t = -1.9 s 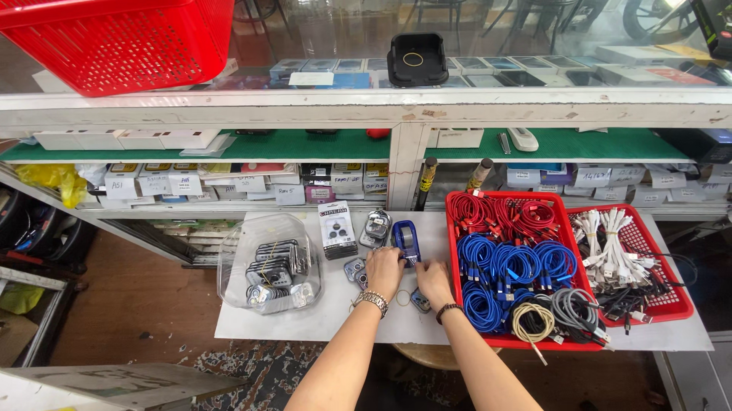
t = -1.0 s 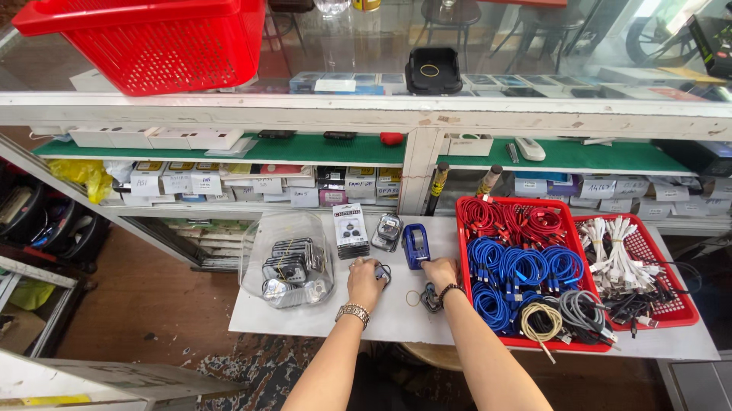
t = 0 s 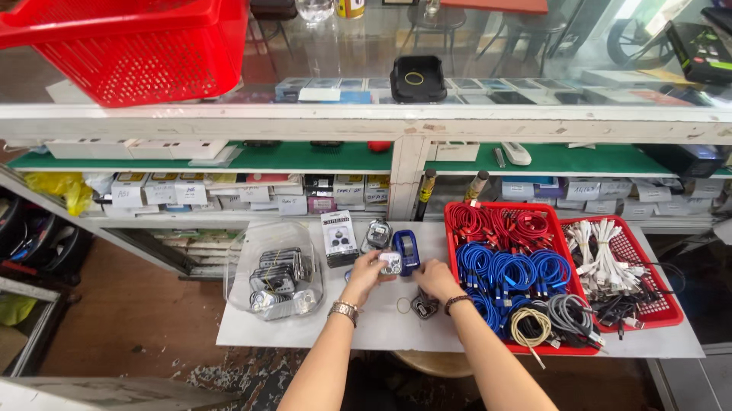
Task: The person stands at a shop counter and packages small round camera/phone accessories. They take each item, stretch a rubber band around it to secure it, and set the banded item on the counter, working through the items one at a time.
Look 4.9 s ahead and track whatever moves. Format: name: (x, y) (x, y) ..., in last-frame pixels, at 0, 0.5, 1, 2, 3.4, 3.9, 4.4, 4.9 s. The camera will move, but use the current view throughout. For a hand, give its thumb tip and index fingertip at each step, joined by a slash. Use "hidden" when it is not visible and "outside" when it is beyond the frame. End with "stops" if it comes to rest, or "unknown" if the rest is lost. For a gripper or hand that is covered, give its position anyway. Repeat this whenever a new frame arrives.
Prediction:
left hand: (390, 258)/(395, 247) (384, 254)/(397, 249) (409, 275)/(401, 254) (404, 250)/(398, 244) (409, 270)/(406, 258) (411, 267)/(406, 261) (397, 260)/(390, 253) (394, 265)/(396, 260)
right hand: (411, 267)/(420, 266) (412, 275)/(413, 277) (410, 280)/(416, 278) (408, 259)/(397, 259) (407, 251)/(413, 255) (413, 261)/(421, 264) (412, 265)/(422, 268) (413, 269)/(410, 251)

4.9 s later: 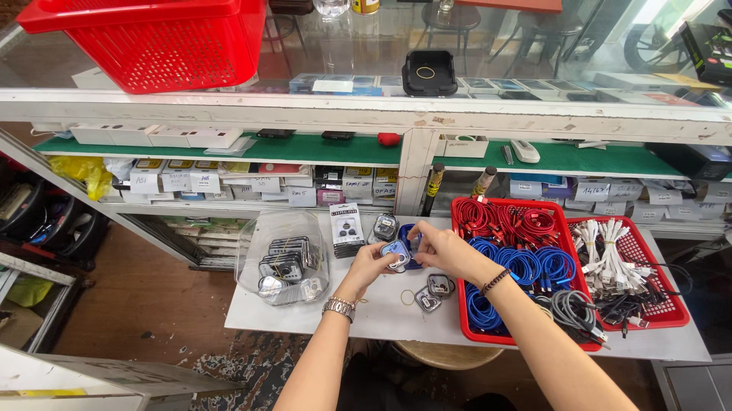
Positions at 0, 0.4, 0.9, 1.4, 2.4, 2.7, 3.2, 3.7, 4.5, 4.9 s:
small clear lens protector case: (396, 253) (394, 254) (393, 250) (394, 250) (389, 252) (356, 255) (368, 261) (407, 259) (399, 263) (394, 265)
left hand: (399, 255)/(401, 251) (395, 255)/(403, 239) (396, 252)/(399, 242) (404, 250)/(401, 244) (393, 244)/(391, 243) (360, 244)/(355, 247) (369, 243)/(366, 253) (409, 266)/(411, 254) (411, 263)/(410, 255) (401, 245)/(403, 240)
right hand: (417, 258)/(414, 240) (414, 251)/(415, 248) (411, 256)/(411, 252) (413, 255)/(415, 241) (408, 250)/(407, 247) (396, 260)/(395, 258) (389, 287)/(389, 270) (414, 243)/(420, 247) (416, 264)/(422, 267) (422, 263)/(422, 264)

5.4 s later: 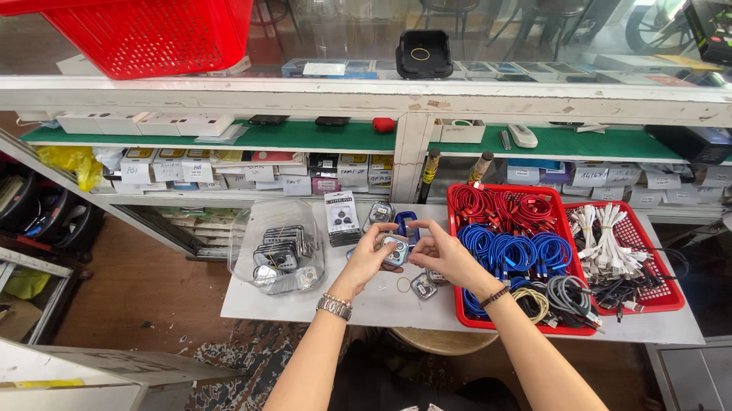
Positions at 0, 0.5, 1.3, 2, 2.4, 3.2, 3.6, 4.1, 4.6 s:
small clear lens protector case: (395, 250) (398, 253) (393, 257) (391, 255) (387, 257) (461, 244) (424, 278) (419, 283) (415, 275)
small clear lens protector case: (423, 287) (423, 287) (423, 287) (423, 287) (423, 287) (440, 272) (420, 286) hidden hidden
left hand: (395, 242)/(398, 228) (412, 256)/(404, 233) (405, 249)/(397, 244) (398, 246)/(387, 242) (395, 245)/(386, 242) (435, 284)/(435, 259) (410, 293)/(413, 248) (364, 268)/(356, 243) (370, 273)/(360, 256)
right hand: (412, 259)/(409, 228) (412, 262)/(409, 225) (422, 255)/(421, 238) (406, 257)/(397, 250) (401, 255)/(401, 257) (460, 251)/(462, 228) (423, 277)/(416, 267) (414, 278)/(409, 266) (420, 239)/(416, 235)

